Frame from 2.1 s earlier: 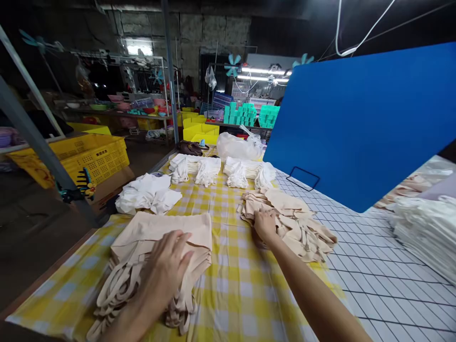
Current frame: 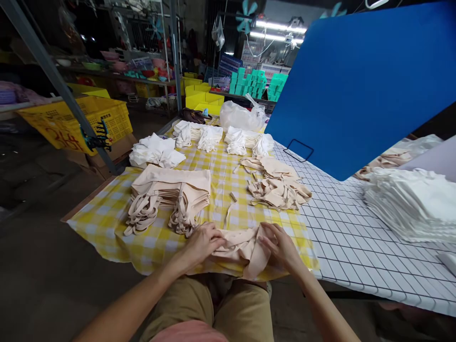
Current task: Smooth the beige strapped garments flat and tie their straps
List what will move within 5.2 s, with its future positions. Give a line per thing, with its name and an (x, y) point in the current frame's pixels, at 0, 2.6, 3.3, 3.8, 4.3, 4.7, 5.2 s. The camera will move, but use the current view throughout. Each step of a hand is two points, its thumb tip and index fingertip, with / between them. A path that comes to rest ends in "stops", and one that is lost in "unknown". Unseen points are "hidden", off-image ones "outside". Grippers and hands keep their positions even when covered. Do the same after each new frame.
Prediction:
beige strapped garment: (241, 247) (261, 254) (248, 229) (250, 229) (242, 228) stops
left hand: (223, 239)/(224, 243) (223, 214)/(221, 217) (221, 209)/(225, 190) (224, 227)/(224, 218) (269, 241)/(267, 223) (282, 256)/(281, 235) unknown
right hand: (262, 234)/(259, 228) (295, 236)/(297, 236) (279, 216)/(274, 206) (286, 236)/(283, 226) unknown

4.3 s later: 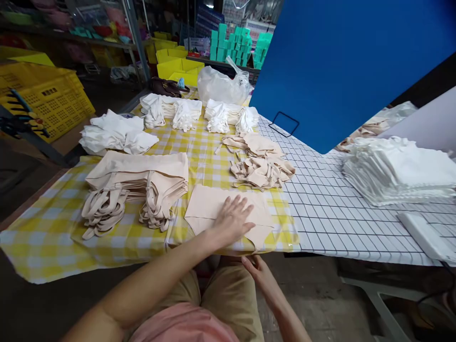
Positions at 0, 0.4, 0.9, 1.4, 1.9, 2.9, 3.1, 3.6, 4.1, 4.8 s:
left hand: (252, 223)/(250, 206) (264, 236)/(264, 215) unknown

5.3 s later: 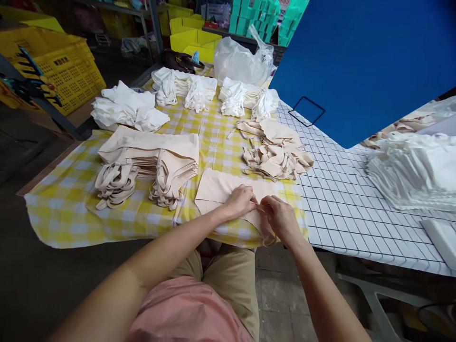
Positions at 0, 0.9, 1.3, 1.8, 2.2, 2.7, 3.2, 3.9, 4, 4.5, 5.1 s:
left hand: (257, 204)/(258, 206) (206, 230)/(219, 218) (204, 233)/(220, 220) (211, 233)/(221, 223) (255, 230)/(257, 230) (235, 226)/(230, 245) (222, 201)/(222, 201) (227, 196)/(225, 196) (227, 196)/(225, 197) (226, 194)/(224, 197) (221, 200)/(224, 201)
right hand: (263, 205)/(261, 209) (198, 245)/(196, 261) (238, 278)/(237, 288) (284, 236)/(276, 232) (257, 221)/(251, 226) (235, 225)/(229, 222) (234, 203)/(234, 211) (233, 194)/(230, 197) (233, 195)/(230, 197) (231, 194)/(226, 196) (232, 206)/(229, 206)

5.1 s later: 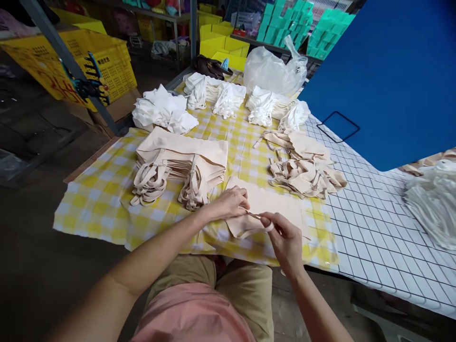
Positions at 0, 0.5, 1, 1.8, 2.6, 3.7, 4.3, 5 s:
beige strapped garment: (264, 207) (268, 211) (271, 213) (270, 234) (272, 238) (270, 96) (178, 151) (188, 147)
left hand: (246, 211)/(248, 212) (236, 190)/(237, 185) (233, 190)/(232, 192) (221, 223)/(233, 226) (217, 227)/(231, 236) (164, 14)/(174, 59) (150, 126)/(146, 134) (169, 137)/(172, 132)
right hand: (263, 220)/(257, 220) (303, 221)/(298, 219) (300, 208)/(302, 214) (310, 262)/(302, 260) (316, 268)/(305, 263) (401, 59)/(365, 111) (224, 132)/(230, 145) (218, 144)/(214, 136)

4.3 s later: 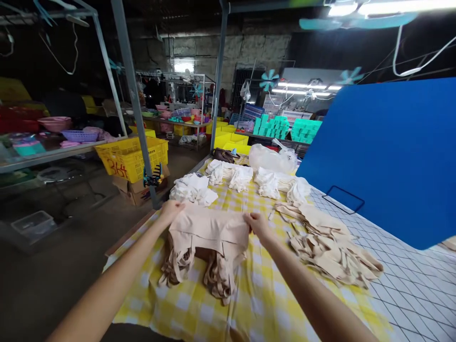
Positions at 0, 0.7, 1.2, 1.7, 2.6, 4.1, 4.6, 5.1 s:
beige strapped garment: hidden hidden (335, 252) (344, 259) (307, 328) (333, 301) hidden outside
left hand: (186, 204)/(182, 210) (198, 212)/(200, 207) (212, 223)/(214, 211) (304, 294)/(302, 278) (283, 329)/(294, 299) (282, 254)/(265, 257) (335, 255)/(304, 244) (289, 275)/(283, 279)
right hand: (244, 210)/(251, 222) (239, 219)/(234, 211) (308, 235)/(304, 225) (366, 251)/(365, 255) (316, 332)/(308, 319) (401, 316)/(394, 316) unknown

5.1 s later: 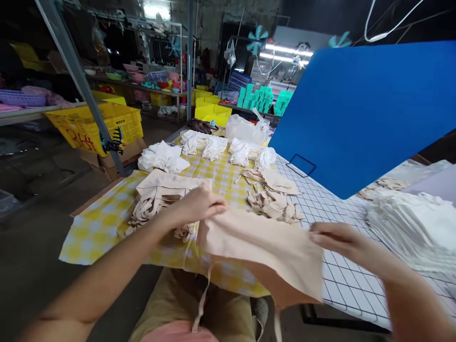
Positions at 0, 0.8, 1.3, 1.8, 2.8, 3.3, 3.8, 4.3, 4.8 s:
beige strapped garment: (262, 247) (247, 239) (251, 242) (245, 237) stops
left hand: (226, 210)/(223, 214) (224, 240)/(228, 228) (225, 229)/(229, 216) (276, 246)/(275, 238) (270, 230)/(270, 240) (267, 227)/(270, 235) (266, 245)/(274, 242) (279, 280)/(281, 255) unknown
right hand: (294, 241)/(304, 250) (269, 245)/(267, 231) (284, 240)/(282, 232) (278, 224)/(278, 230) (273, 231)/(277, 239) (279, 238)/(278, 238) unknown

